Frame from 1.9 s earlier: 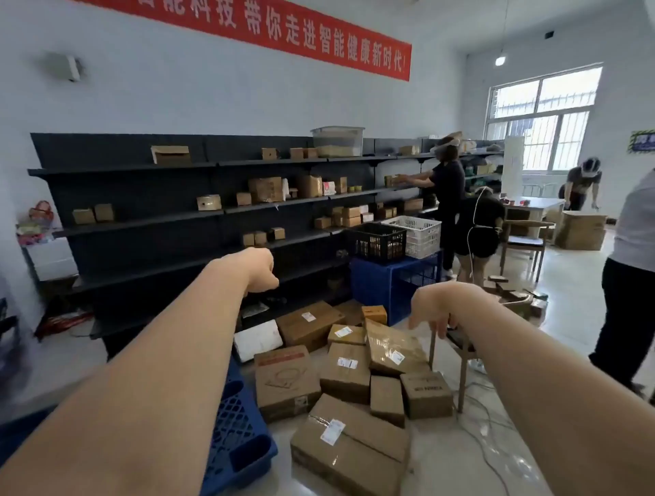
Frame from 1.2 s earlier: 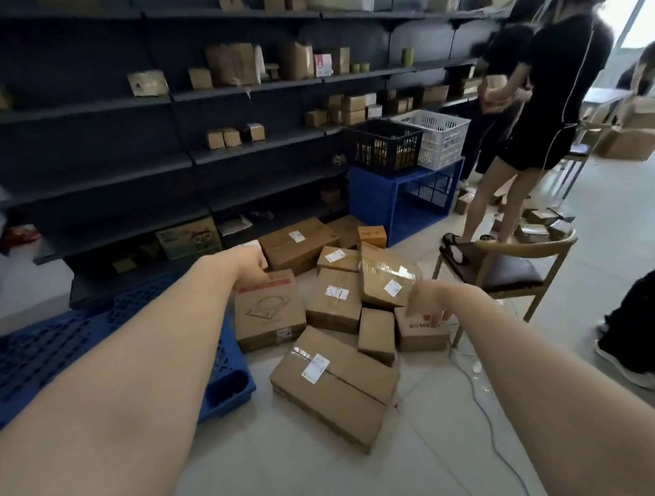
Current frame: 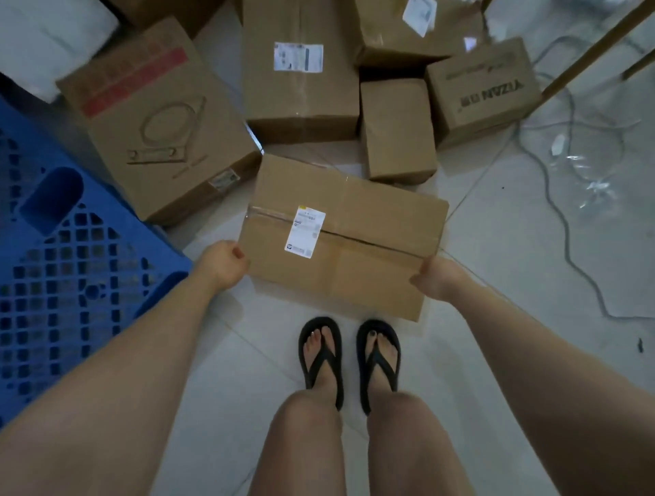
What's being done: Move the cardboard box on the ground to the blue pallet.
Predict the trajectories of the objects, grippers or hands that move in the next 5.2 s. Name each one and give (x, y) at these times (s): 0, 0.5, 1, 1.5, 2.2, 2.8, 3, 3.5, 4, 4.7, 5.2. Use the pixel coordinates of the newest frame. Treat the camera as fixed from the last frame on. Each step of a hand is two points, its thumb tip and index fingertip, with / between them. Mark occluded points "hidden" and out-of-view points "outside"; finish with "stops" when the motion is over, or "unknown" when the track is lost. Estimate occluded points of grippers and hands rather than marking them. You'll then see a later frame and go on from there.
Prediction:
long cardboard box with yellow-tagged label: (343, 235) (343, 236) (348, 249) (265, 245) outside outside outside outside outside outside outside
induction cooker box with red stripe: (159, 123) (159, 123) (159, 123) (159, 123) (159, 123) (159, 123) (159, 123) (159, 123) (159, 123) (179, 127) (208, 129)
left hand: (244, 259)/(243, 264) (257, 213)/(236, 218) (239, 234)/(238, 244) (48, 288)/(62, 301) outside (8, 354)/outside (58, 333)/outside (32, 300)/outside outside (85, 205)/(89, 208) (145, 171)/(122, 177)
right hand: (414, 277)/(416, 273) (426, 238)/(443, 254) (470, 243)/(480, 258) (461, 164)/(482, 180) (41, 186)/(87, 180) (65, 271)/(75, 222) (109, 283)/(78, 247) (86, 232)/(31, 211) outside (152, 167)/(175, 161) (228, 142)/(259, 145)

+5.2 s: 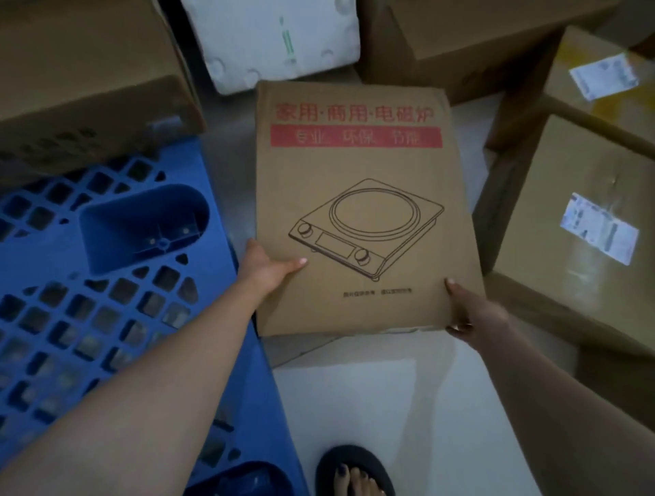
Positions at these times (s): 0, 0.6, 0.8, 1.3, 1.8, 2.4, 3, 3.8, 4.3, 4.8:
induction cooker box with red stripe: (363, 210) (412, 179) (339, 205) (253, 432) outside outside outside outside outside outside
left hand: (306, 258)/(258, 239) (269, 259)/(234, 219) (117, 329)/(85, 266) outside outside outside outside outside (30, 218)/outside outside
right hand: (444, 281)/(468, 298) (587, 320)/(601, 332) (568, 378)/(580, 374) outside outside outside/(40, 485) (47, 458)/(91, 435) (12, 468)/(93, 400) outside outside

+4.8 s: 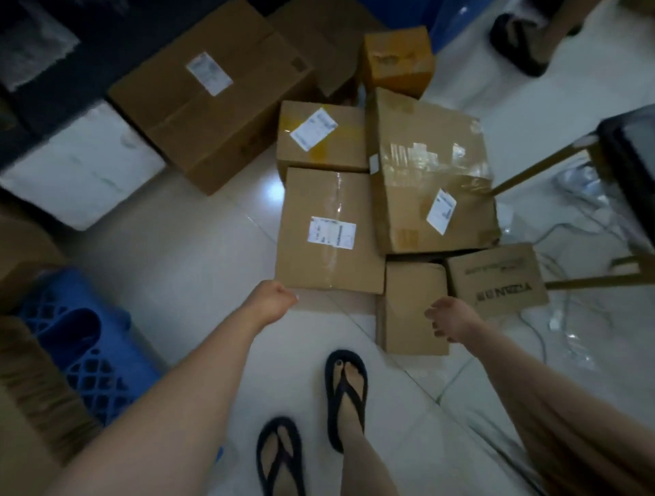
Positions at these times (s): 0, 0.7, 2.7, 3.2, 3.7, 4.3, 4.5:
small cardboard box with torn label: (414, 307) (417, 317) (38, 338) (52, 328) (25, 335) stops
left hand: (297, 299)/(292, 304) (438, 283)/(419, 260) (66, 380)/(63, 383) (75, 370)/(77, 373) (51, 336)/(75, 338) (160, 230)/(150, 233) (315, 241)/(305, 242)
right hand: (427, 313)/(431, 315) (458, 342)/(446, 351) outside (30, 293)/(30, 288) (42, 280)/(62, 282) (288, 239)/(283, 240) (426, 277)/(423, 280)

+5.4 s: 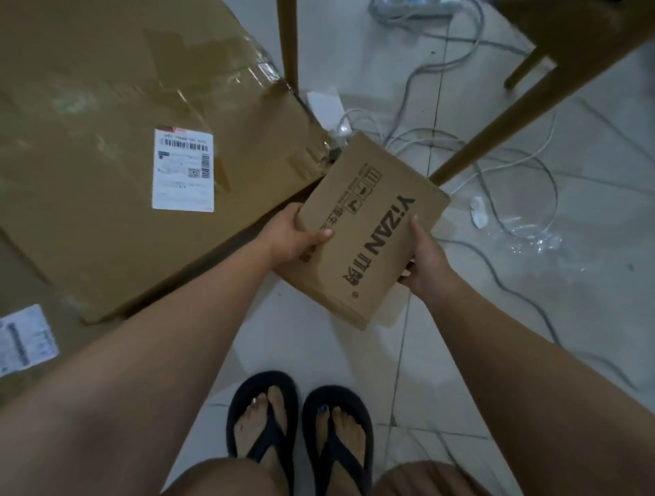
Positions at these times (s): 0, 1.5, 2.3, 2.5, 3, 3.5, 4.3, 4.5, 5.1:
small YiZAN cardboard box: (360, 227) hidden outside outside outside outside outside stops
square cardboard box with clear tape: (36, 332) (36, 332) (36, 332) (36, 332) (36, 332) (36, 332) (36, 332) (36, 332) (20, 338)

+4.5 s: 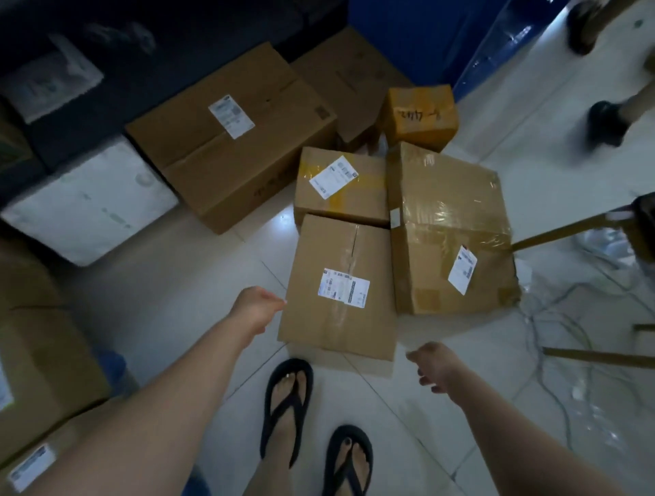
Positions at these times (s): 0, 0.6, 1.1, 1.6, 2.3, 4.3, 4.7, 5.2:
square cardboard box with clear tape: (341, 286) (341, 288) (293, 292) (101, 280) outside outside stops
left hand: (287, 303)/(277, 303) (303, 304)/(291, 299) (229, 344)/(219, 333) (11, 425)/(3, 405) outside outside outside (137, 156)/(141, 175)
right hand: (410, 356)/(416, 367) (383, 326)/(386, 333) (372, 322)/(377, 320) (217, 263)/(239, 249) outside outside (164, 95)/(174, 107) (312, 119)/(321, 131)

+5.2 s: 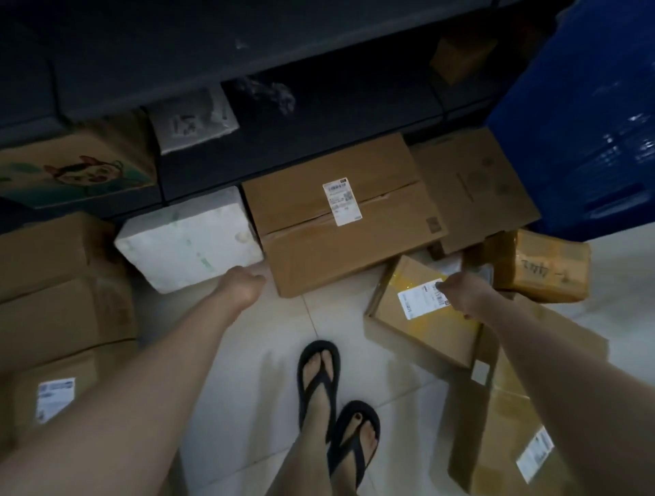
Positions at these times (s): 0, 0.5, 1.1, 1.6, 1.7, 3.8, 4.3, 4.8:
large cardboard box with printed QR code: (343, 211) (341, 209) (342, 210) (354, 202) (339, 206) outside outside outside
left hand: (261, 275)/(256, 286) (277, 239)/(272, 254) (284, 235)/(267, 251) (250, 237)/(224, 251) (217, 246)/(192, 259) outside outside outside
right hand: (443, 284)/(445, 292) (431, 225)/(443, 232) (440, 212)/(441, 219) (510, 194)/(515, 204) (501, 199)/(500, 210) (4, 295)/(22, 287) (6, 309)/(23, 299) (7, 303)/(33, 294)

